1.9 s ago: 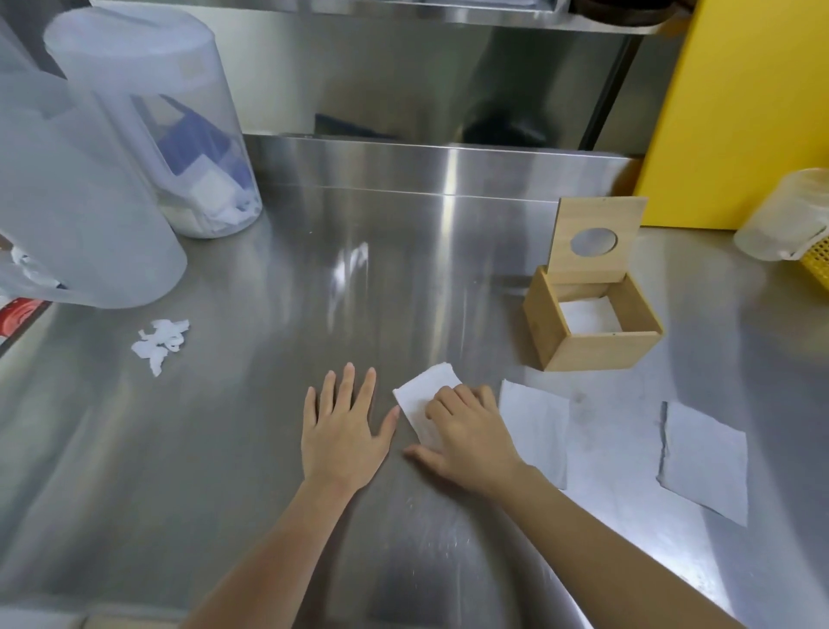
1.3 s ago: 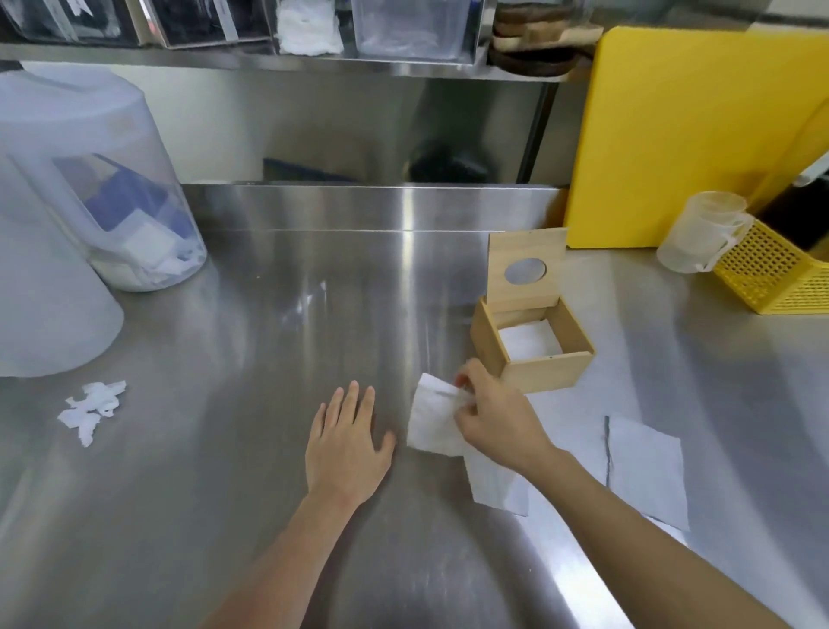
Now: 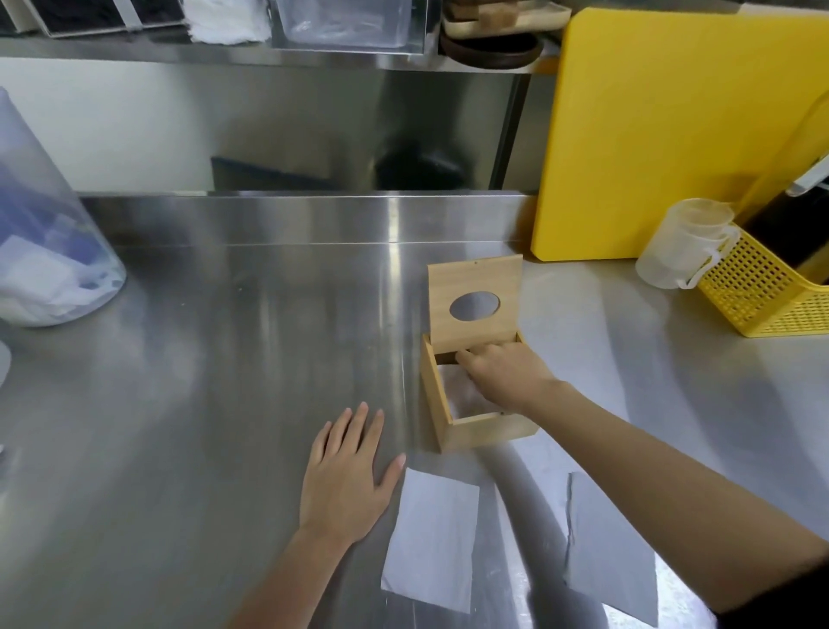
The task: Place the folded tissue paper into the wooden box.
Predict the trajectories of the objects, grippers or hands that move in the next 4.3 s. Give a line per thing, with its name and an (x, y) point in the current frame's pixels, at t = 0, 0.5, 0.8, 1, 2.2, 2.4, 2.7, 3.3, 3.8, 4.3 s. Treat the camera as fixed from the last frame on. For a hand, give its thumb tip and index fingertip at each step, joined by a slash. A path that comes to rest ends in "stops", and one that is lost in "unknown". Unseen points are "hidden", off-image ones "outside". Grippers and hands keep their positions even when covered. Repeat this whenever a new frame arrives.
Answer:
white folded tissue: (433, 538) (433, 538) (433, 538) (433, 538) (413, 504) (434, 489) (458, 429) (471, 394) stops
left hand: (396, 454)/(374, 420) (398, 451)/(377, 408) (398, 453)/(379, 408) (381, 455)/(362, 410) (346, 484)/(331, 438) (359, 470)/(344, 426) (383, 447)/(368, 409) (401, 440)/(390, 400) (401, 435)/(390, 393) (413, 480)/(396, 422)
right hand: (487, 363)/(470, 358) (477, 391)/(451, 384) (473, 359)/(474, 366) (414, 450)/(440, 467) (448, 534)/(442, 519) (463, 492)/(461, 486) (474, 411)/(472, 419) (488, 366)/(481, 365) (499, 382)/(488, 377) (477, 390)/(471, 379)

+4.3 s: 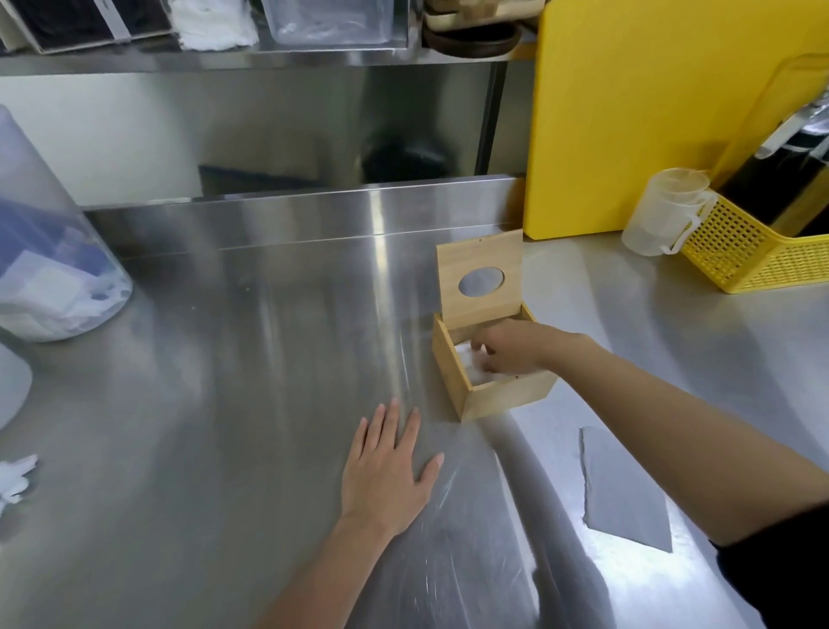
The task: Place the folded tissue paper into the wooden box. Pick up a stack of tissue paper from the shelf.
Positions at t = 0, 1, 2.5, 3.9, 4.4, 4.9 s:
white folded tissue: (477, 363) (494, 361) hidden hidden hidden hidden
white folded tissue: (624, 490) (574, 460) (479, 367) (492, 358) stops
left hand: (437, 447)/(415, 397) (506, 496)/(481, 437) (424, 414)/(398, 385) (333, 244)/(323, 227) outside outside/(182, 2)
right hand: (487, 360)/(480, 353) (562, 493)/(549, 471) (487, 343)/(473, 346) (385, 241)/(365, 213) outside outside/(242, 18)

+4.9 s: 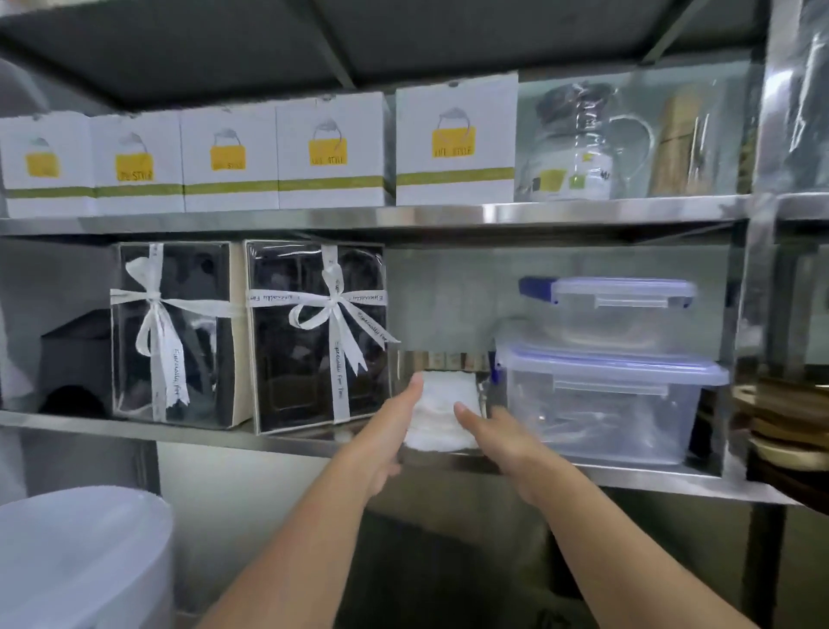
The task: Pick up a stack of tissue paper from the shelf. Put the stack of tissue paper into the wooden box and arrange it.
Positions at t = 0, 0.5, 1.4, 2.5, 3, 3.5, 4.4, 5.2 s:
stack of white tissues: (442, 411) (434, 431) outside hidden hidden hidden hidden hidden
left hand: (422, 368)/(417, 392) (378, 418)/(405, 441) outside unknown
right hand: (455, 400)/(475, 409) (448, 412)/(473, 426) outside/(600, 616) unknown

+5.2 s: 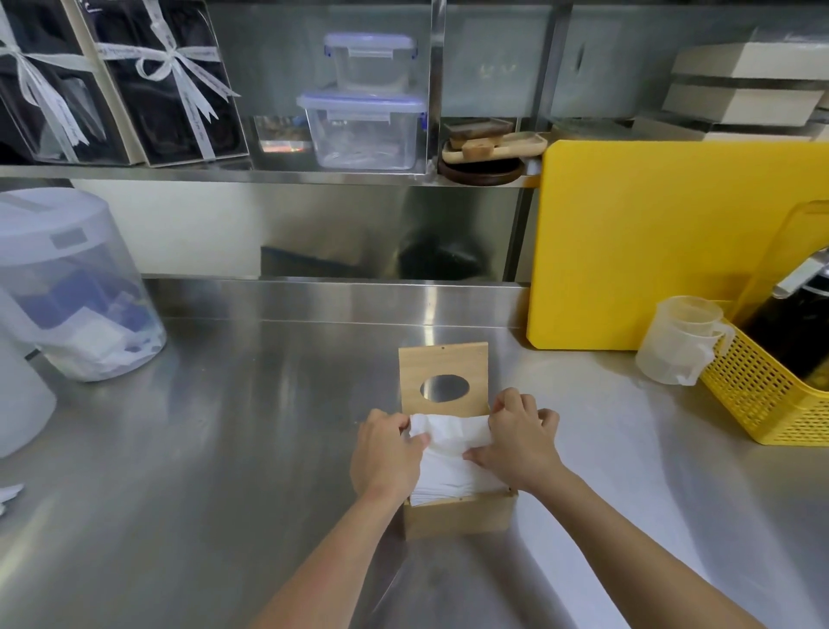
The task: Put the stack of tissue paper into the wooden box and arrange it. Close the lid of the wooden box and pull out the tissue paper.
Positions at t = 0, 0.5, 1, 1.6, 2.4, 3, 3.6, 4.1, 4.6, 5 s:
left hand: (422, 426)/(413, 428) (421, 445)/(418, 442) (454, 457)/(464, 457) (447, 462)/(441, 442) (433, 471)/(424, 451) (431, 480)/(415, 461) (395, 360)/(416, 401) (436, 462)/(433, 413) (447, 461)/(433, 408) (450, 461)/(431, 411)
right hand: (464, 439)/(486, 413) (464, 452)/(479, 426) (483, 459)/(473, 464) (488, 447)/(484, 451) (483, 451)/(486, 446) (486, 463)/(484, 458) (500, 358)/(496, 397) (481, 449)/(478, 407) (464, 457)/(469, 456) (447, 453)/(452, 438)

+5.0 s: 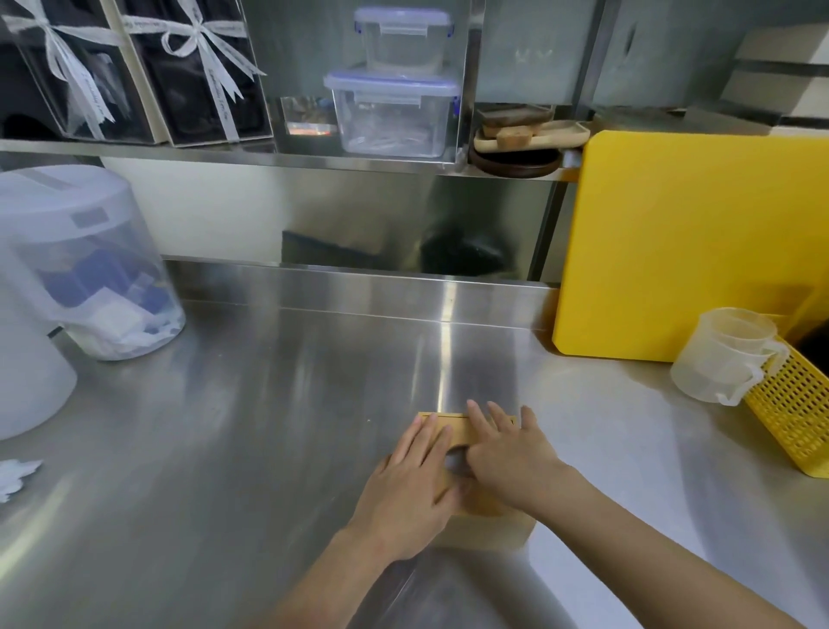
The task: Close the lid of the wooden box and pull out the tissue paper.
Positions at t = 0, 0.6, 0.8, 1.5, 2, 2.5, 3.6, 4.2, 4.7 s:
stack of white tissues: hidden hidden hidden hidden (465, 467) (461, 467) (473, 455) stops
left hand: (466, 473)/(448, 418) (468, 476)/(453, 419) (470, 477)/(453, 420) (467, 478)/(459, 423) (458, 462)/(463, 462) (461, 460)/(464, 450) (479, 452)/(458, 458) (448, 444)/(448, 450) (446, 442)/(436, 447)
right hand: (464, 463)/(468, 446) (458, 447)/(455, 432) (459, 447)/(458, 434) (465, 470)/(469, 476) (470, 472)/(463, 443) (484, 455)/(496, 477) (499, 463)/(488, 459) (501, 466)/(485, 456) (497, 459)/(496, 454)

